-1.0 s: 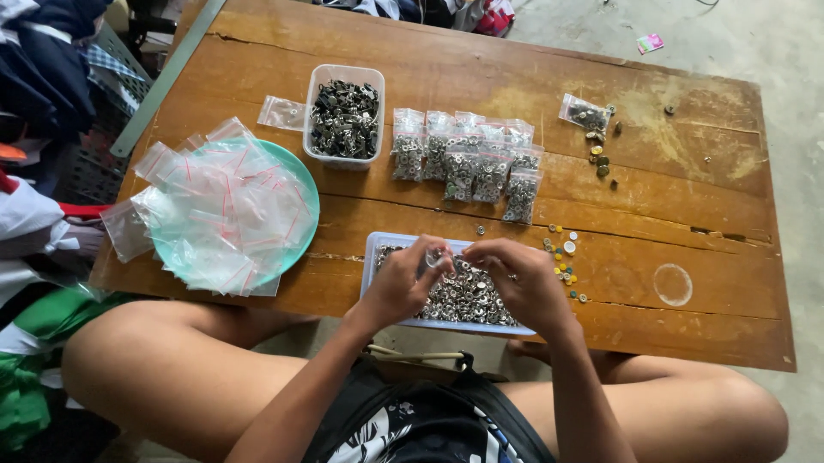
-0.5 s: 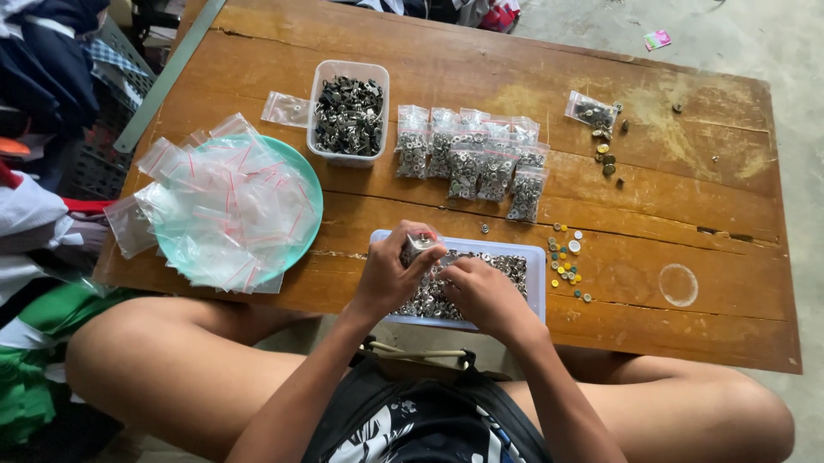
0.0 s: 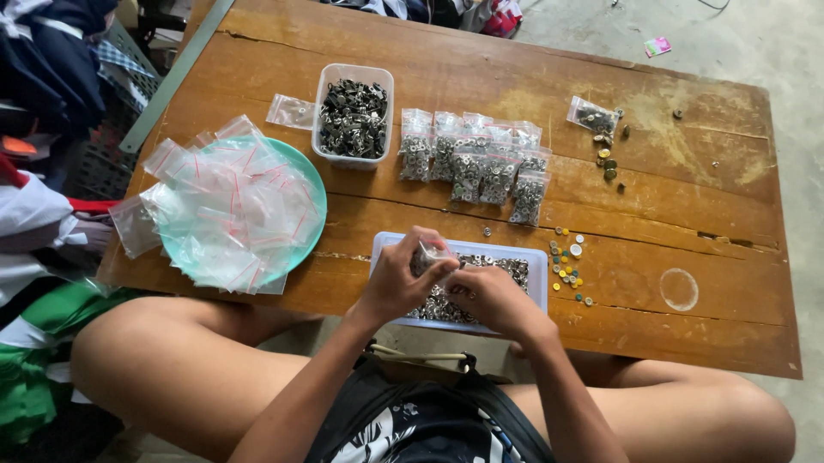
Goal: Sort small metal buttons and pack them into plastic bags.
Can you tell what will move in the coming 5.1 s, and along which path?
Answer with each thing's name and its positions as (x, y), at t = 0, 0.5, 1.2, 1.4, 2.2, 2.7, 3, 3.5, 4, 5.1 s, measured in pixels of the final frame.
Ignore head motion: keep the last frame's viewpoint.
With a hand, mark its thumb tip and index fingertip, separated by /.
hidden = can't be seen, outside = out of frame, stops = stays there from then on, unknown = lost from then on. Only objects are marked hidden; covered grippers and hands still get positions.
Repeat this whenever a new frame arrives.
small clear zip bag of silver buttons: (429, 257) (451, 270) (454, 279) (454, 279) (450, 280) (453, 279) (462, 276) (446, 267) (448, 267) (458, 279)
handful of silver metal buttons: (457, 291) (487, 269) (472, 270) hidden hidden hidden hidden hidden hidden hidden
left hand: (461, 264)/(444, 248) (463, 286)/(459, 265) (470, 295)/(462, 273) (465, 294)/(462, 272) (467, 293)/(464, 275) (470, 291)/(465, 272) (472, 293)/(466, 281) (467, 277)/(458, 260) (463, 284)/(462, 255) (472, 280)/(483, 270)
right hand: (453, 299)/(452, 293) (490, 277)/(480, 265) (477, 280)/(464, 262) (475, 279)/(463, 266) (473, 276)/(455, 272) (474, 278)/(458, 267) (486, 267)/(472, 253) (488, 279)/(476, 263) (480, 285)/(473, 285) (471, 274)/(468, 267)

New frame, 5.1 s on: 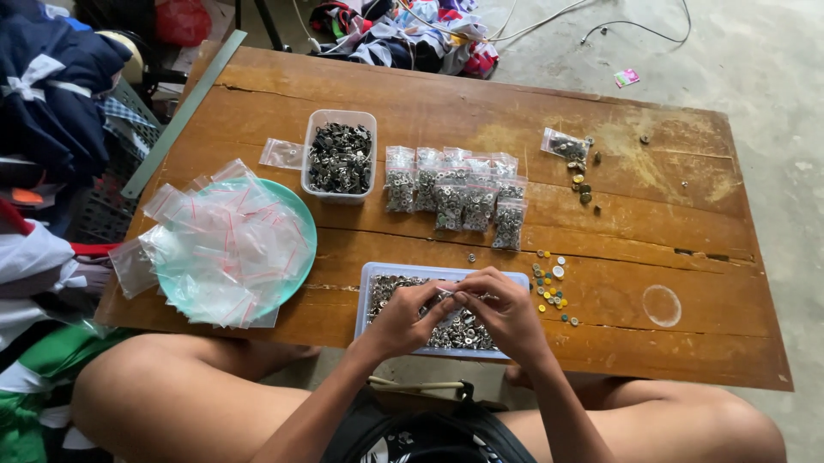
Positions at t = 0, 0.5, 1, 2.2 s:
small clear zip bag of silver buttons: (444, 301) (444, 290) (450, 296) (424, 207)
left hand: (457, 301)/(467, 292) (457, 305)/(454, 292) (465, 319)/(459, 303) (452, 328)/(459, 316)
right hand: (456, 295)/(453, 289) (461, 280)/(458, 277) (462, 281)/(458, 280) (424, 185)/(422, 181)

